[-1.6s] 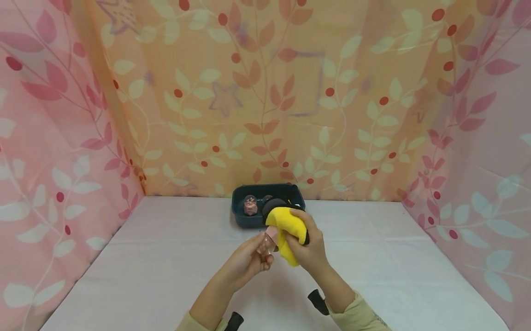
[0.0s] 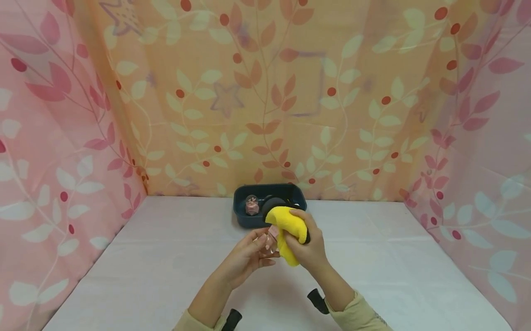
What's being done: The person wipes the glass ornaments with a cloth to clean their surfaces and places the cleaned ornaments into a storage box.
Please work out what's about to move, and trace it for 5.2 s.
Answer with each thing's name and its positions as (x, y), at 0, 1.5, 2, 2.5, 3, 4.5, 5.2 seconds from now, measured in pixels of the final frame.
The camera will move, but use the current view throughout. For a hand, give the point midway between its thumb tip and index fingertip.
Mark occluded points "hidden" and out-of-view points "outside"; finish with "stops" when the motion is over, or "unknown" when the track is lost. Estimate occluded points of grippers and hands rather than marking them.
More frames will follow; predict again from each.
yellow cloth with dark trim: (287, 230) (286, 230) (291, 227) (283, 232) (294, 229) (285, 240) (294, 236)
right hand: (287, 226) (284, 226) (293, 220) (281, 223) (296, 215) (281, 226) (292, 221)

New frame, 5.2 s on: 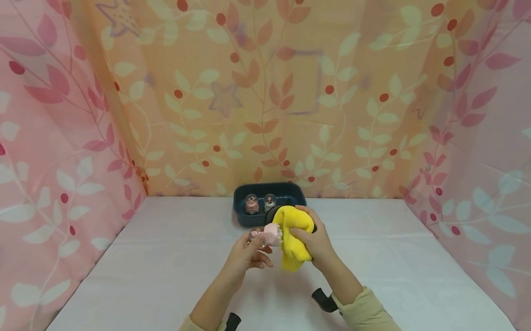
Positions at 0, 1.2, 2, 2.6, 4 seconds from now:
pink glass globe ornament: (265, 235) (260, 229) (273, 205) (284, 200) (288, 203)
yellow cloth with dark trim: (294, 234) (301, 233) (322, 235) (326, 242) (328, 242)
left hand: (264, 233) (260, 226) (272, 199) (284, 200) (281, 197)
right hand: (292, 219) (301, 219) (322, 223) (329, 229) (328, 229)

